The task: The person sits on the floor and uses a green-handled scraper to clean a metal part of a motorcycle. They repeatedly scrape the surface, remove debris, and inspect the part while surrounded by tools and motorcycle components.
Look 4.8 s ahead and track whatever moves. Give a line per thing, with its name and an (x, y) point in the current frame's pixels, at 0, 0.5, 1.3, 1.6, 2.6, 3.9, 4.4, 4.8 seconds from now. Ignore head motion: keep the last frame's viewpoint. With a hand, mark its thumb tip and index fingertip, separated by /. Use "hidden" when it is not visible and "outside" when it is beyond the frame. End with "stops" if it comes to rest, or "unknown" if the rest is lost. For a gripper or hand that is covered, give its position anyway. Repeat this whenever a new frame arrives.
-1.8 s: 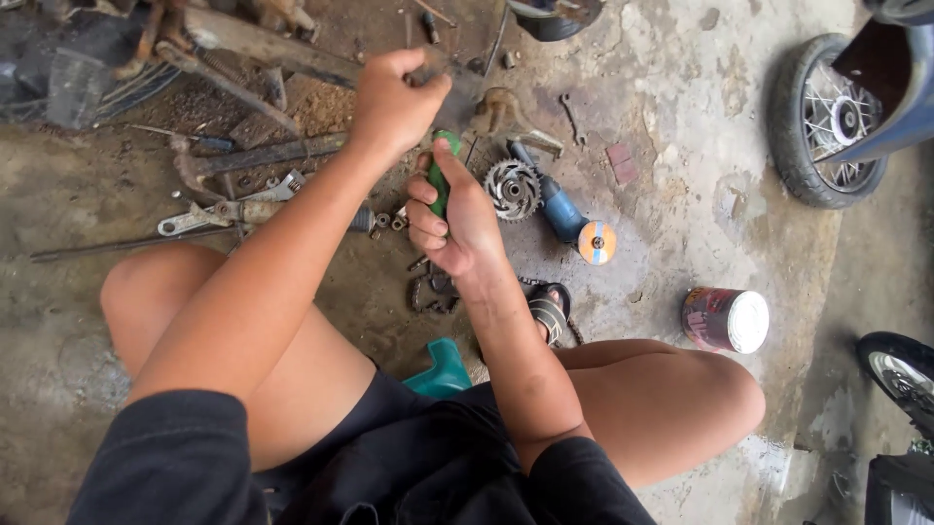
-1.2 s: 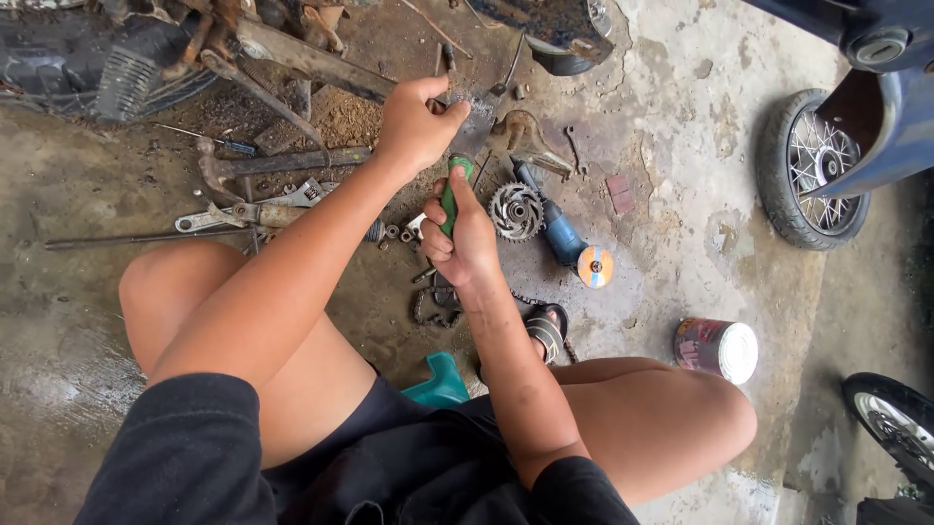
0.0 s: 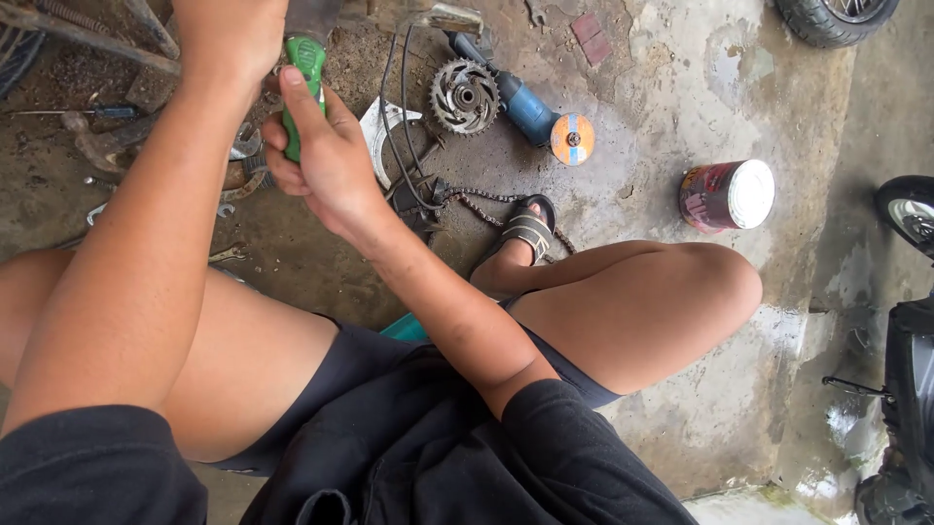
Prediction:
green-handled scraper: (305, 50) (313, 55) (326, 57) (333, 56) (323, 48) (336, 62) outside outside
left hand: (321, 1)/(308, 18) outside outside outside outside outside outside outside
right hand: (288, 74)/(284, 103) (304, 86)/(292, 111) (331, 82)/(315, 117) (334, 86)/(331, 116) (326, 80)/(321, 117) (334, 112)/(327, 127) outside outside

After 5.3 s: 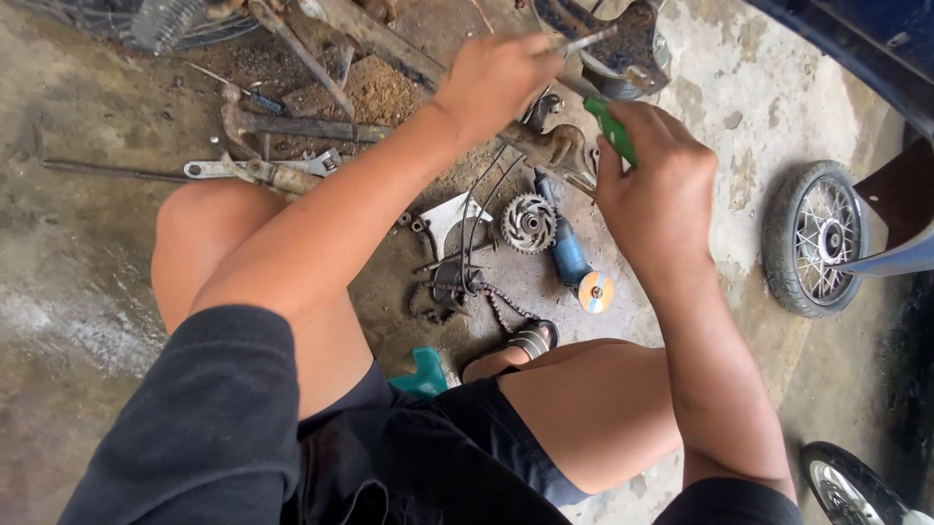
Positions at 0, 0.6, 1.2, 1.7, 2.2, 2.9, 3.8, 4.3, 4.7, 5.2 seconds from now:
green-handled scraper: (595, 106) (601, 131) (596, 117) (599, 113) (643, 107) (598, 122) (599, 121) (610, 100) (618, 110) (615, 109)
cable with small metal bracket: (562, 52) (564, 79) (563, 74) (566, 62) (585, 47) (561, 76) (562, 79) (557, 71) (566, 74) (563, 77)
left hand: (554, 88)/(551, 91) (548, 104)/(545, 104) (545, 100)/(542, 93) (542, 99)/(551, 98) (574, 84)/(572, 82) (546, 96)/(541, 104) (547, 108)/(522, 111) (534, 99)/(523, 105) (549, 108)/(547, 96) (543, 105)/(531, 102)
right hand: (605, 144)/(603, 112) (583, 134)/(597, 110) (581, 125)/(590, 103) (577, 131)/(587, 108) (616, 115)/(629, 90) (583, 137)/(585, 114) (577, 126)/(585, 99) (585, 105)/(581, 101) (591, 122)/(585, 104) (587, 118)/(584, 102)

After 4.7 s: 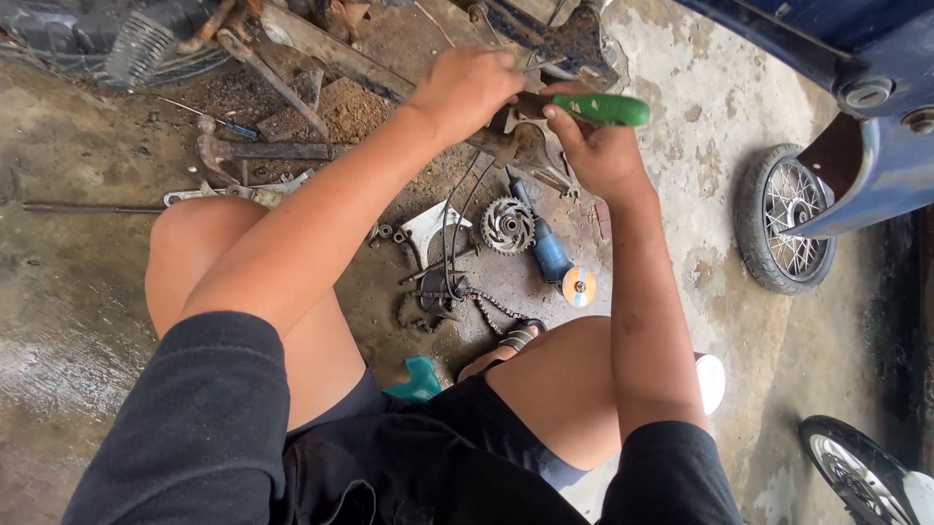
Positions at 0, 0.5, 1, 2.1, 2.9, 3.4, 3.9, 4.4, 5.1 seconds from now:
green-handled scraper: (574, 105) (570, 104) (571, 94) (554, 69) (558, 40) (546, 37) (506, 41) (519, 35) (549, 40)
cable with small metal bracket: (524, 77) (522, 81) (521, 71) (509, 83) (496, 82) (486, 86) (470, 97) (472, 88) (484, 86)
left hand: (512, 109)/(509, 99) (507, 108)/(495, 106) (515, 110)/(499, 105) (498, 112)/(493, 114) (506, 98)/(500, 97) (500, 106)/(491, 106) (489, 115)/(470, 115) (487, 102)/(468, 104) (499, 96)/(488, 103)
right hand: (549, 117)/(542, 102) (545, 114)/(541, 100) (551, 99)/(544, 86) (531, 77)/(557, 111) (540, 43)/(552, 45) (528, 45)/(544, 57) (492, 45)/(523, 61) (506, 42)/(528, 56) (536, 41)/(544, 57)

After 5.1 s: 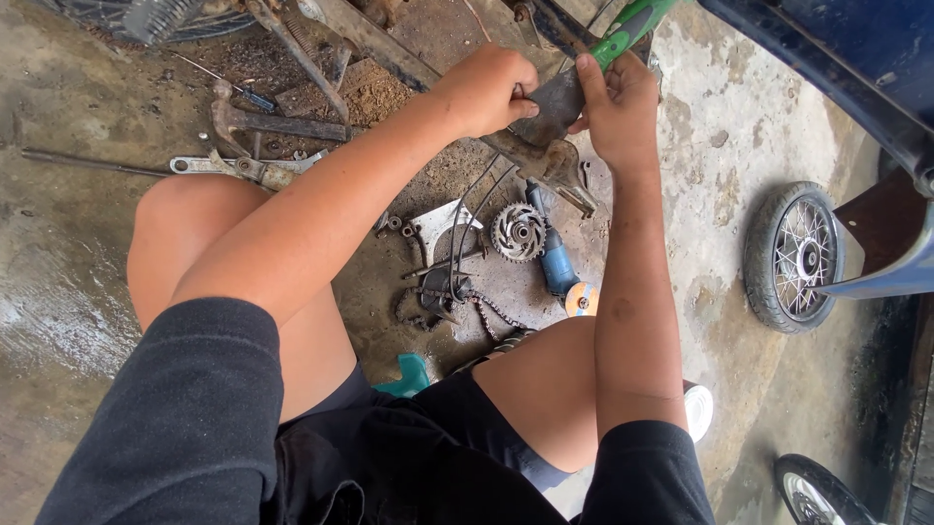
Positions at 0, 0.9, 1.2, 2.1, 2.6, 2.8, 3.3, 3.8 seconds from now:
green-handled scraper: (598, 57) (594, 54) (564, 57) (547, 72) (561, 69) (498, 129) (395, 160) (385, 70)
cable with small metal bracket: (520, 92) (514, 92) (503, 100) (508, 117) (522, 113) (528, 117) (543, 128) (543, 128)
left hand: (535, 106)/(523, 112) (530, 112)/(515, 113) (520, 119)/(502, 122) (516, 137)/(504, 138) (541, 135)/(520, 138) (497, 132)/(497, 125) (394, 191)/(364, 185) (387, 94)/(378, 59)
right hand: (584, 55)/(590, 73) (574, 60)/(588, 83) (548, 72)/(552, 95) (544, 110)/(558, 125) (564, 103)/(563, 97) (539, 128)/(535, 120) (451, 189)/(446, 194) (482, 223)/(485, 214)

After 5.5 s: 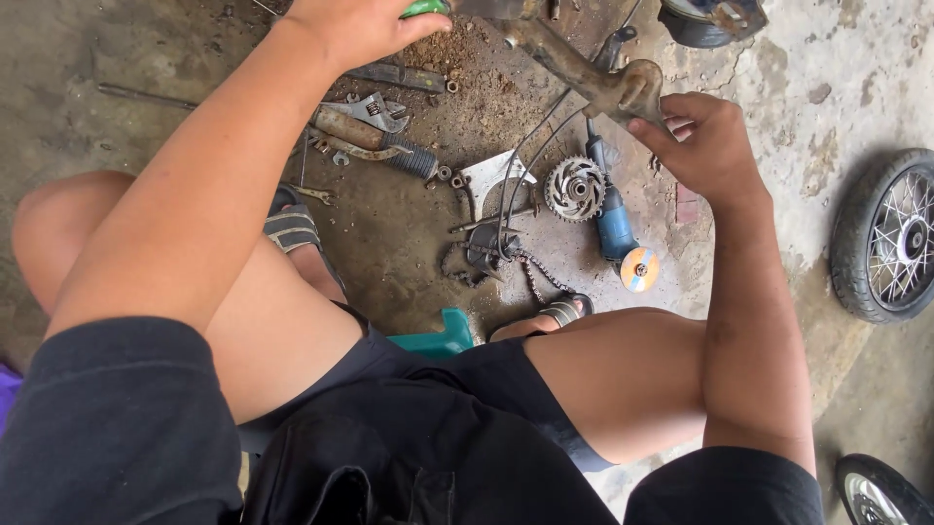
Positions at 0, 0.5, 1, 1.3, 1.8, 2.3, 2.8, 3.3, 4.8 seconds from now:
green-handled scraper: hidden hidden (450, 15) (507, 45) (516, 54) (499, 66) (517, 89) (523, 92) (523, 62)
right hand: (632, 124)/(644, 130) (652, 146)/(653, 130) (650, 143)/(652, 134) (652, 142)/(652, 134) (651, 142)/(655, 133) (649, 142)/(653, 127) (642, 137)/(642, 126) (638, 138)/(643, 143) (634, 133)/(656, 143)

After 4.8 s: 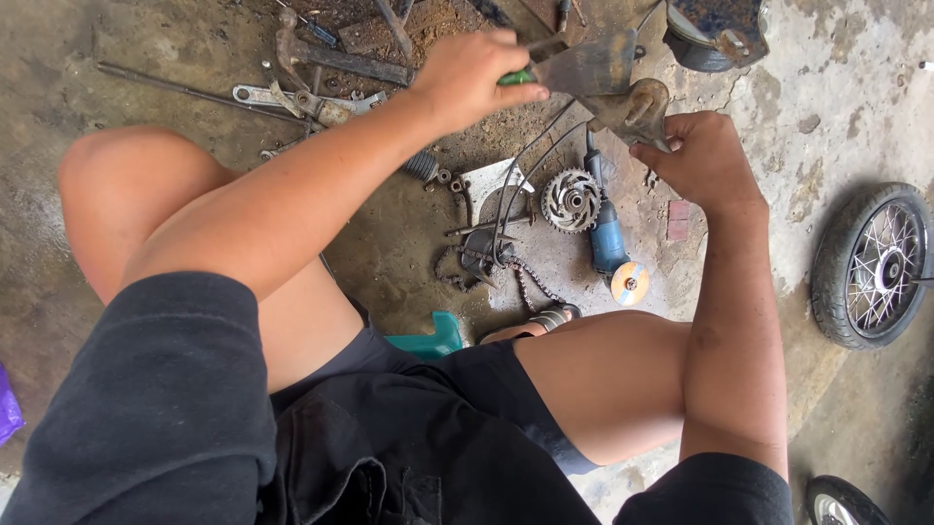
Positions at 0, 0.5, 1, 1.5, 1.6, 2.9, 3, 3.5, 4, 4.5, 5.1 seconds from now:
green-handled scraper: (533, 73) (540, 67) (550, 61) (548, 44) (545, 51) (537, 66) (541, 68) (533, 75) (591, 79) (749, 212) (671, 222)
left hand: (545, 92)/(522, 84) (546, 93)/(520, 59) (554, 79)/(527, 54) (556, 68)/(523, 47) (556, 74)/(523, 52) (553, 86)/(521, 68) (551, 93)/(522, 72) (546, 95)/(510, 83) (602, 78)/(566, 111) (660, 117)/(641, 118) (626, 77)/(637, 55)
right hand: (636, 150)/(656, 161) (635, 149)/(650, 161) (640, 149)/(671, 160) (637, 147)/(665, 162) (637, 148)/(663, 166) (636, 145)/(673, 168) (636, 146)/(666, 166) (634, 148)/(640, 149) (691, 135)/(681, 124) (753, 198)/(739, 203) (668, 212)/(679, 198)

